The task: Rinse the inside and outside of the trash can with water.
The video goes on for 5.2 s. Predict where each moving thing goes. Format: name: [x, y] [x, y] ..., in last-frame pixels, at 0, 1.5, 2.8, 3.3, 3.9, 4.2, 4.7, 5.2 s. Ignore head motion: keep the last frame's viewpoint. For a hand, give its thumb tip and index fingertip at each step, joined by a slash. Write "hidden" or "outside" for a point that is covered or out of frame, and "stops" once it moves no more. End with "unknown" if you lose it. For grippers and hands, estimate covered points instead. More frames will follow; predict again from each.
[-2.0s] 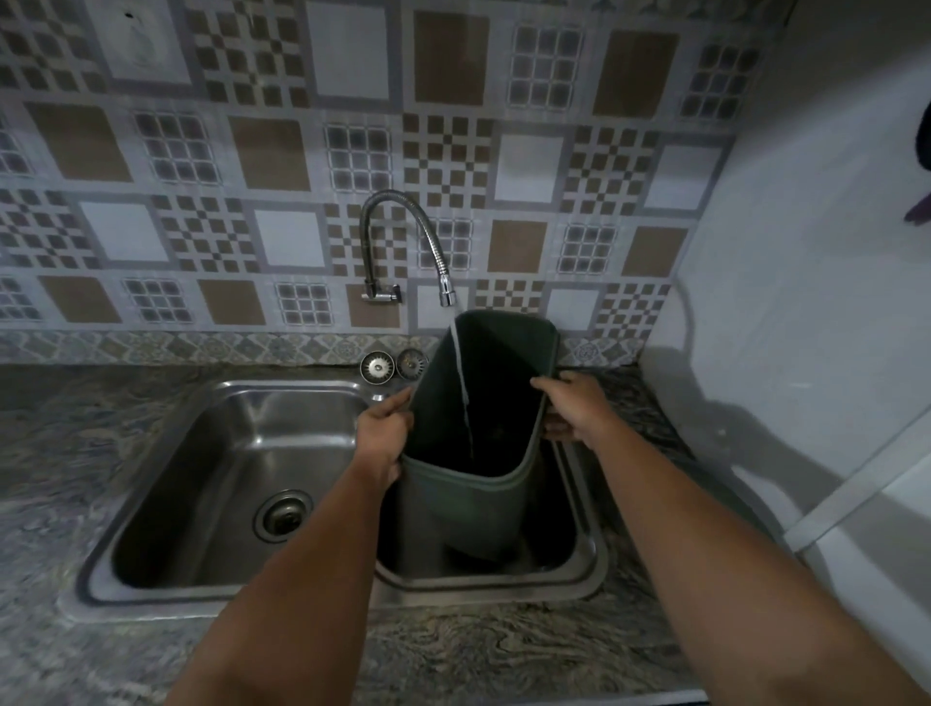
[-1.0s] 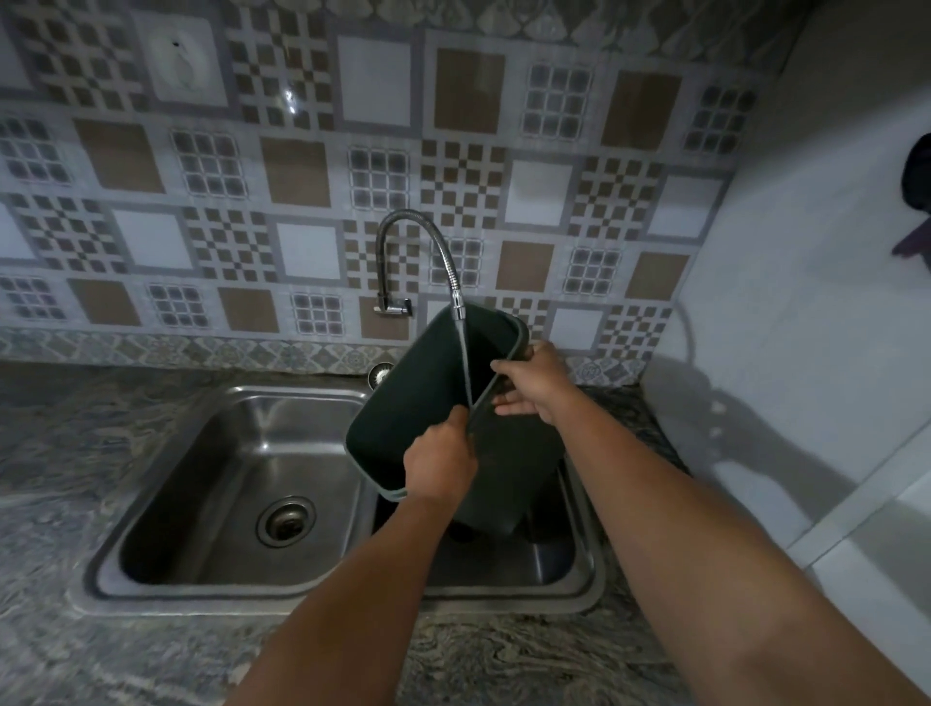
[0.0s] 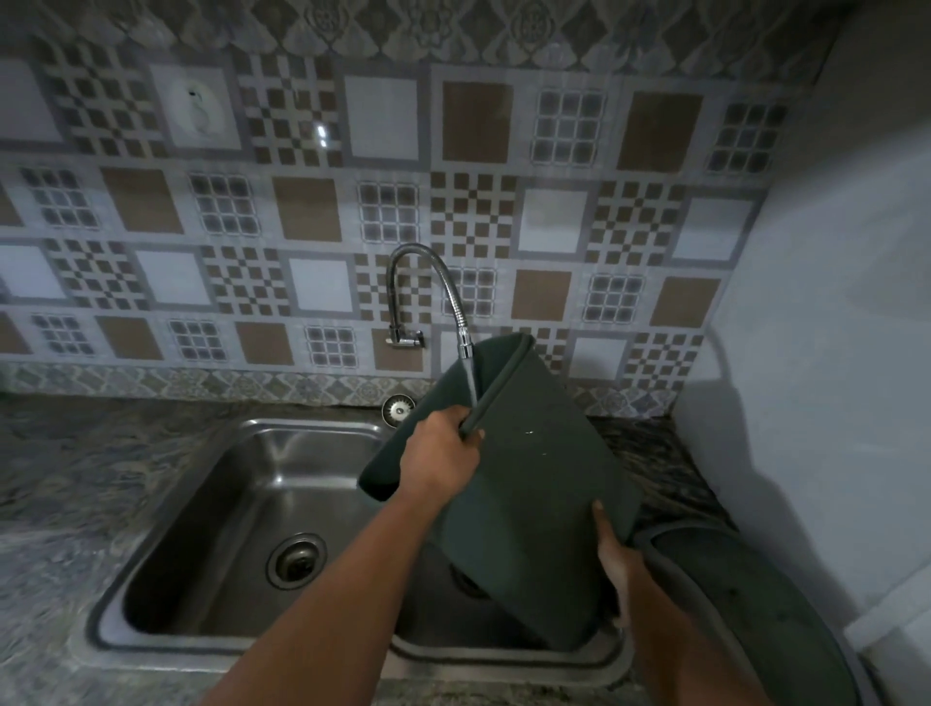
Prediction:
green plastic trash can: [516, 488] [502, 501] [502, 516] [500, 509] [504, 527] [511, 524] [516, 517] [512, 513]
left hand: [479, 430]/[481, 432] [511, 478]/[509, 438] [482, 475]/[467, 445] [457, 454]/[441, 435] [471, 433]/[484, 368] [487, 430]/[484, 393] [506, 438]/[503, 387] [495, 451]/[528, 380]
right hand: [598, 493]/[621, 552] [592, 543]/[588, 592] [616, 563]/[643, 628] [627, 549]/[658, 595] [655, 563]/[691, 610] [660, 557]/[694, 598] [637, 556]/[654, 594] [629, 559]/[633, 593]

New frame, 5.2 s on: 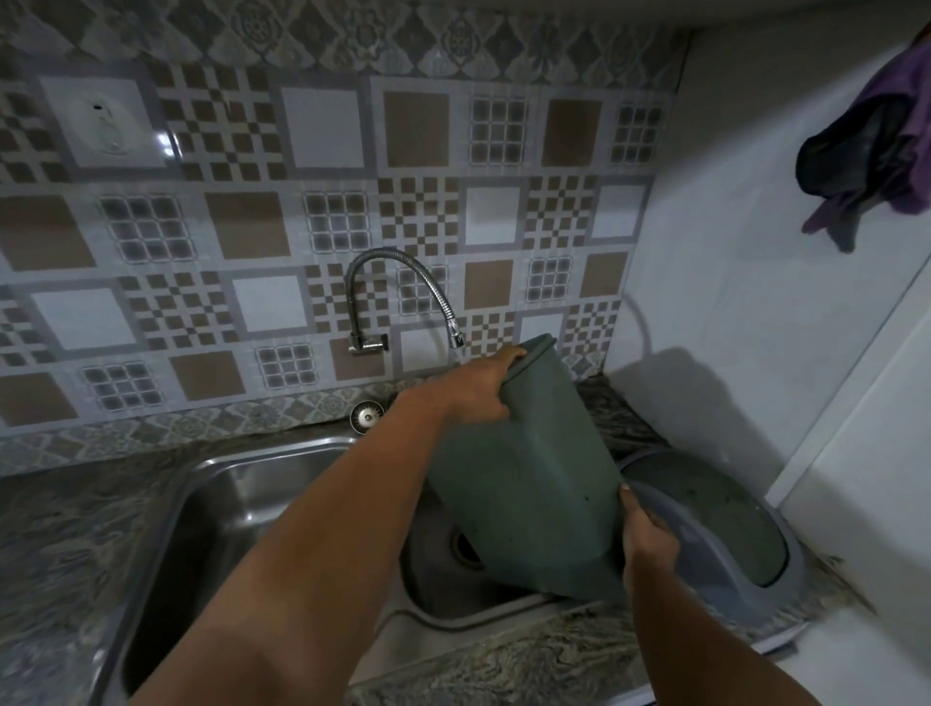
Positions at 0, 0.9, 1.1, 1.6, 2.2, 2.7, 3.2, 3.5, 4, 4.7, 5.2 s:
green plastic trash can: [527, 473] [527, 490] [532, 480] [538, 485] [527, 495] [497, 495] [483, 481] [482, 453] [464, 483] [476, 477] [479, 482]
left hand: [514, 419]/[525, 354] [571, 394]/[562, 374] [549, 404]/[528, 390] [517, 406]/[466, 421] [542, 374]/[503, 394] [537, 424]/[482, 413] [512, 404]/[473, 417] [448, 419]/[410, 371] [414, 520]/[400, 504] [470, 490]/[436, 490] [389, 455]/[380, 461]
right hand: [624, 485]/[627, 514] [608, 499]/[588, 528] [619, 494]/[628, 527] [642, 504]/[647, 561] [609, 527]/[585, 537] [559, 479]/[540, 525] [553, 422]/[538, 422] [534, 406]/[530, 406] [501, 452]/[503, 443] [536, 473]/[537, 470] [567, 434]/[563, 431]

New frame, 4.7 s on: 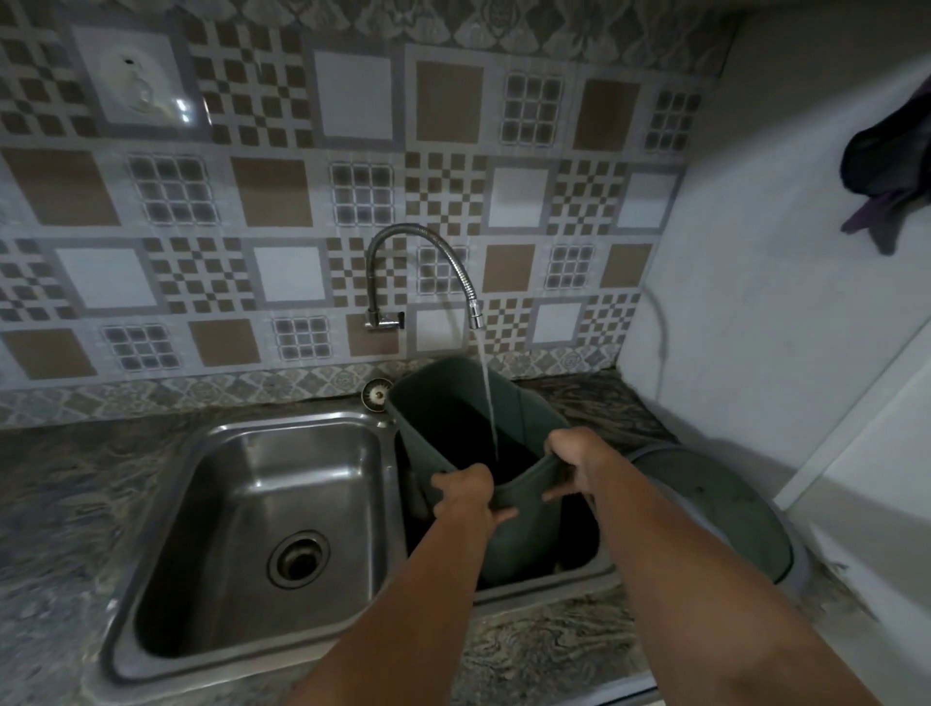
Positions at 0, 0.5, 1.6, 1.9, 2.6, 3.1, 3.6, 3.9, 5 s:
green plastic trash can: [487, 459] [490, 464] [449, 426] [450, 412] [523, 375] [544, 367] [535, 383] [533, 384] [529, 370]
left hand: [481, 471]/[447, 469] [403, 432]/[393, 437] [398, 505]/[382, 498] [408, 505]/[393, 493] [475, 462]/[464, 456] [504, 464]/[500, 458] [503, 478]/[499, 478] [476, 441]/[466, 435] [565, 409]/[565, 402]
right hand: [548, 459]/[548, 456] [582, 423]/[578, 419] [539, 431]/[535, 406] [544, 411]/[533, 384] [606, 386]/[608, 352] [607, 367]/[613, 332] [604, 343]/[602, 309] [596, 335]/[591, 303] [560, 364]/[564, 324]

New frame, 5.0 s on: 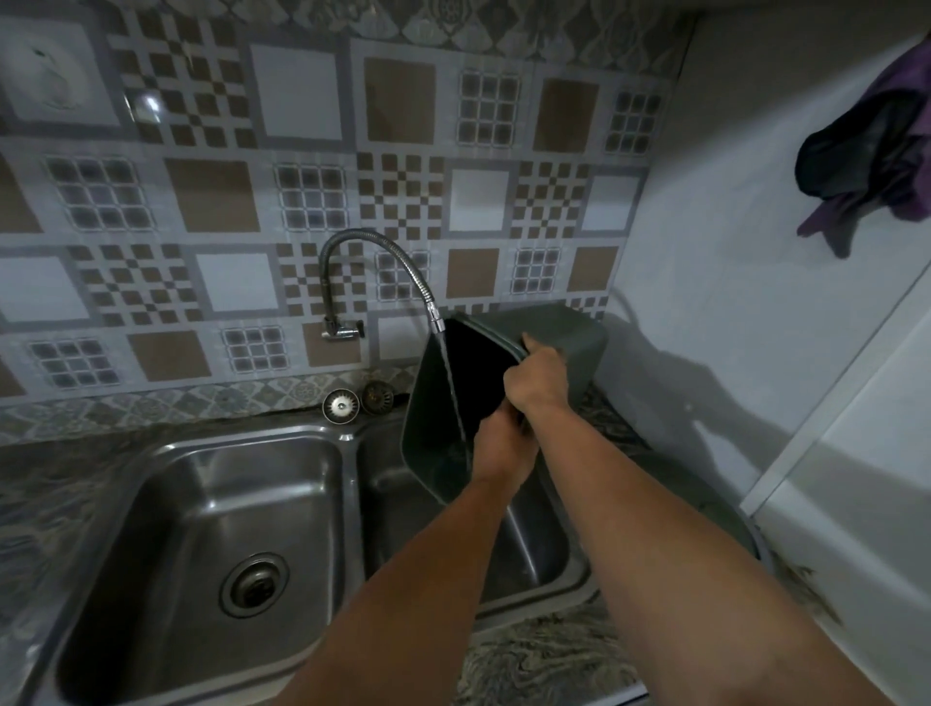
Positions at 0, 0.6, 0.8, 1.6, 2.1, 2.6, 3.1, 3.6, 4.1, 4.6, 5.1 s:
green plastic trash can: [487, 381] [509, 387] [506, 384] [528, 390] [525, 383] [529, 384] [529, 372] [526, 372] [531, 382] [536, 371] [534, 371]
left hand: [524, 422]/[525, 414] [506, 393]/[507, 400] [517, 396]/[515, 405] [504, 344]/[494, 360] [509, 361]/[499, 375] [515, 355]/[510, 370] [513, 331]/[514, 342] [498, 325]/[491, 316] [500, 370]/[488, 337] [523, 353]/[499, 311] [510, 347]/[498, 338]
right hand: [518, 375]/[523, 333] [538, 316]/[566, 327] [554, 311]/[585, 334] [608, 323]/[608, 353] [607, 323]/[617, 347] [599, 316]/[609, 335] [592, 304]/[601, 325] [573, 339]/[580, 352] [576, 337]/[593, 351] [598, 341]/[599, 359] [584, 344]/[575, 360]

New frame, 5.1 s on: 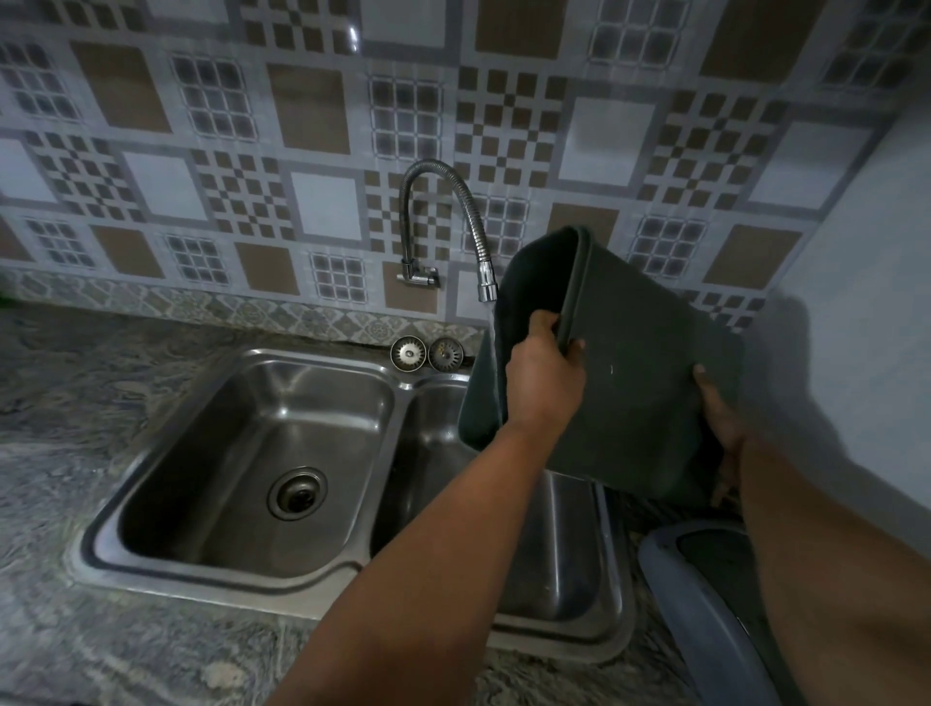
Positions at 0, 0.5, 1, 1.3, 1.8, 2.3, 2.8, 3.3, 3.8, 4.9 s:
green plastic trash can: [608, 376] [595, 375] [597, 370] [596, 382] [587, 372] [577, 378] [591, 370] [588, 361] [592, 381] [561, 555]
left hand: [575, 339]/[564, 324] [558, 370]/[539, 328] [570, 371]/[545, 353] [559, 373]/[539, 347] [563, 366]/[545, 366] [537, 372]/[519, 376] [564, 374]/[554, 370] [550, 349]/[541, 349] [530, 337]/[519, 353] [501, 461]/[481, 436]
right hand: [693, 358]/[679, 374] [686, 358]/[696, 384] [688, 358]/[698, 386] [690, 371]/[706, 403] [694, 378]/[707, 409] [673, 373]/[712, 423] [682, 379]/[691, 426] [694, 364]/[689, 411] [722, 399]/[725, 447] [712, 589]/[779, 673]

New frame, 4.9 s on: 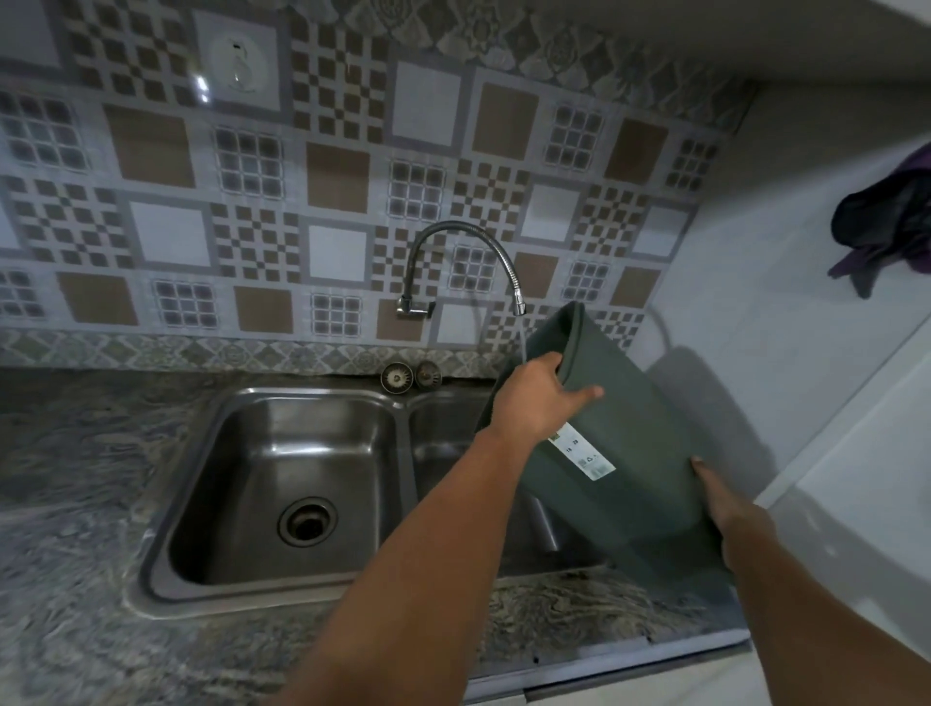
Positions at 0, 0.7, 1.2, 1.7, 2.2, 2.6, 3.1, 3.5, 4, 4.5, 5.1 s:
green plastic trash can: [611, 459] [594, 448] [584, 456] [583, 461] [573, 472] [553, 472] [539, 459] [579, 453] [618, 442] [632, 441] [645, 421]
left hand: [599, 388]/[573, 383] [626, 378]/[580, 361] [591, 333]/[562, 360] [531, 345]/[520, 363] [575, 348]/[555, 334] [540, 341]/[523, 351] [494, 336]/[475, 367] [519, 330]/[503, 361] [533, 346]/[523, 377] [525, 390]/[513, 413] [537, 392]/[530, 410]
right hand: [691, 454]/[720, 511] [671, 459]/[665, 505] [667, 468]/[659, 504] [666, 480]/[646, 504] [645, 500]/[624, 518] [631, 506]/[624, 537] [619, 469]/[624, 505] [667, 460]/[674, 494] [707, 442]/[719, 472] [706, 432]/[731, 451] [728, 412]/[755, 421]

